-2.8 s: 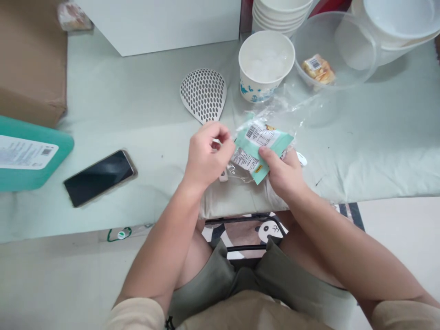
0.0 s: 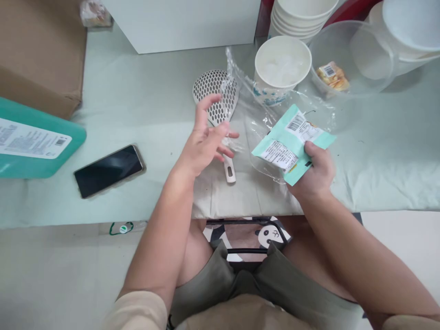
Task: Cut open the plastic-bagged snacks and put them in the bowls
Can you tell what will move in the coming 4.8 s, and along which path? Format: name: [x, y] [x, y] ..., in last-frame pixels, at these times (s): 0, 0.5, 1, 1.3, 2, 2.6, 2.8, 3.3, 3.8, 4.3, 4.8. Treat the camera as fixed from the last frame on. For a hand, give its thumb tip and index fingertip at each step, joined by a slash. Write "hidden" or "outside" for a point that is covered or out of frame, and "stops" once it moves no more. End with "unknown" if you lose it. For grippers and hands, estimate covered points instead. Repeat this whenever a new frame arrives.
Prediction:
mint green snack packet: [292, 144] [296, 137] [281, 141] [269, 145] [263, 148] [364, 71] [342, 71] stops
clear plastic wrap: [253, 119] [251, 127] [250, 120] [241, 142] [233, 139] [259, 125] [261, 128] [271, 180] [268, 170] [265, 144] [253, 146]
left hand: [227, 117]/[217, 100] [225, 142]/[209, 99] [226, 142]/[218, 102] [227, 148]/[235, 126] [218, 142]/[217, 116] [231, 143]/[232, 119] [235, 143]/[235, 118] [249, 179]/[264, 160] [217, 115]/[222, 108] [238, 127]/[236, 130] [215, 116]/[212, 124]
right hand: [302, 141]/[300, 138] [308, 134]/[300, 131] [296, 135]/[287, 132] [282, 141]/[297, 116] [287, 135]/[281, 144] [395, 86]/[387, 94] [366, 95]/[354, 99] [272, 157]/[266, 133] [288, 133]/[291, 141] [303, 122]/[289, 129] [294, 133]/[288, 127]

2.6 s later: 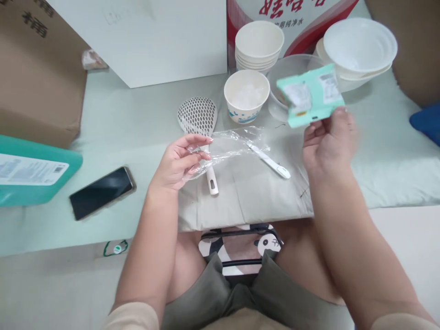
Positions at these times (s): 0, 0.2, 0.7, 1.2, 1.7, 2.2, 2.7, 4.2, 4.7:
mint green snack packet: [311, 94] [294, 95] stops
clear plastic wrap: [227, 145] [230, 147] [236, 193] [239, 183] [237, 159] [228, 162] [230, 161] [226, 154] [228, 148]
left hand: [205, 162]/[203, 142] [208, 161]/[206, 141] [216, 194]/[230, 175] [187, 142]/[196, 133] [212, 147]/[212, 150] [193, 139]/[190, 146] [195, 151]/[196, 142] [195, 149]/[186, 130] [205, 151]/[198, 142]
right hand: [336, 105]/[330, 112] [315, 113]/[307, 116] [238, 173]/[236, 150] [250, 151]/[259, 155] [262, 140]/[258, 145] [260, 148]/[257, 143] [262, 147]/[260, 135] [256, 162]/[263, 159] [257, 149]/[264, 145]

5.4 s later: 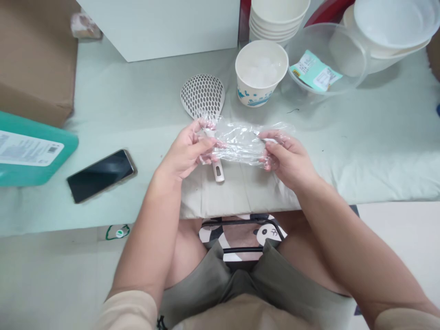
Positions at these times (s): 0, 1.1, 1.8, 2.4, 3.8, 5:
clear plastic wrap: [239, 142] [234, 150] [240, 144] [240, 142] [236, 137] [232, 175]
left hand: [221, 140]/[212, 131] [209, 117]/[200, 121] [219, 143]/[212, 132] [205, 126]/[200, 136] [210, 136]/[202, 132] [241, 151]/[225, 143]
right hand: [258, 142]/[259, 138] [263, 136]/[260, 139] [262, 140]/[261, 135] [276, 138]/[284, 139] [267, 137]/[269, 137] [231, 174]/[227, 178]

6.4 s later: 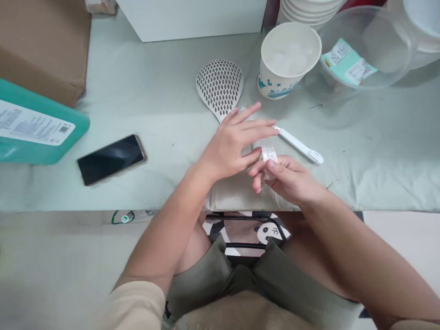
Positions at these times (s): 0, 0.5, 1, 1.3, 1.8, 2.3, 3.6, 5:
clear plastic wrap: [267, 156] [269, 157] [278, 139] [262, 163] [263, 148] [259, 151] [252, 136] [269, 139]
left hand: [265, 150]/[276, 139] [261, 146]/[264, 144] [266, 152]/[271, 137] [279, 167]/[274, 167] [267, 148]/[278, 103] [260, 156]/[269, 128] [260, 144]/[257, 134] [274, 135]/[268, 137]
right hand: [266, 161]/[250, 177] [283, 155]/[259, 172] [295, 133]/[269, 116] [268, 144]/[256, 131] [260, 167]/[247, 168] [264, 174]/[244, 137] [271, 146]/[271, 136] [267, 144]/[269, 147]

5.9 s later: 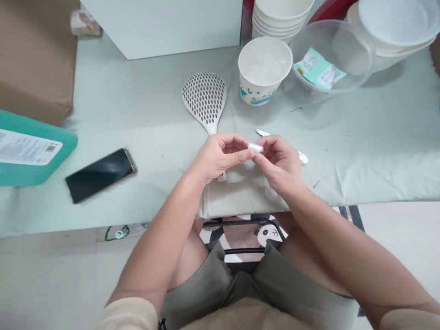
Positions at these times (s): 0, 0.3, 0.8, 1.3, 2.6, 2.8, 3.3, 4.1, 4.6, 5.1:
clear plastic wrap: [255, 148] [251, 148] [255, 146] [265, 145] hidden hidden hidden hidden hidden hidden
white plastic strainer spoon: [206, 104] [206, 104] [206, 104] [206, 104] [206, 104] [202, 103] [144, 106] [48, 23] [79, 30] [82, 51]
left hand: [257, 157]/[250, 150] [255, 150]/[253, 144] [267, 152]/[258, 147] [271, 150]/[265, 151] [211, 122]/[217, 127] [210, 125]/[216, 129] [130, 124]/[146, 120] [43, 135]/[76, 111] [48, 137]/[80, 114] [38, 138]/[66, 114]
right hand: [248, 154]/[253, 152] [247, 151]/[249, 149] [255, 143]/[253, 147] [272, 138]/[268, 147] [222, 173]/[221, 163] [219, 177]/[219, 164] [171, 182]/[179, 173] [84, 83]/[89, 93] [99, 78]/[88, 77] [109, 97]/[105, 100]

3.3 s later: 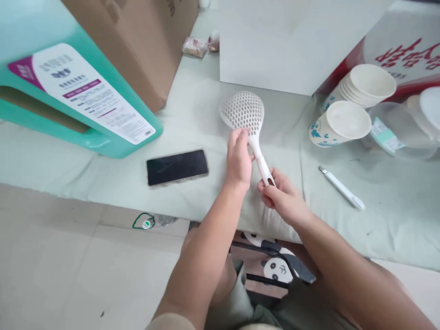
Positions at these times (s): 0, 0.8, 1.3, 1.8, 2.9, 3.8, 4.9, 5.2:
white plastic strainer spoon: [245, 118] [190, 41] [199, 49] [197, 64] hidden [266, 118] [273, 125] [273, 125]
small clear-wrapped pastry: [214, 42] [214, 42] [214, 42] [214, 42] [214, 42] [214, 42] [233, 132] [281, 180]
left hand: [242, 131]/[249, 130] [168, 119]/[187, 106] [170, 122]/[187, 109] [167, 121]/[185, 108] [170, 119]/[185, 106] [197, 122]/[205, 125] [211, 110]/[215, 129] [269, 128]/[260, 140]
right hand: [259, 188]/[261, 181] [198, 88]/[200, 96] [199, 85]/[196, 83] [207, 101]/[205, 104] unknown

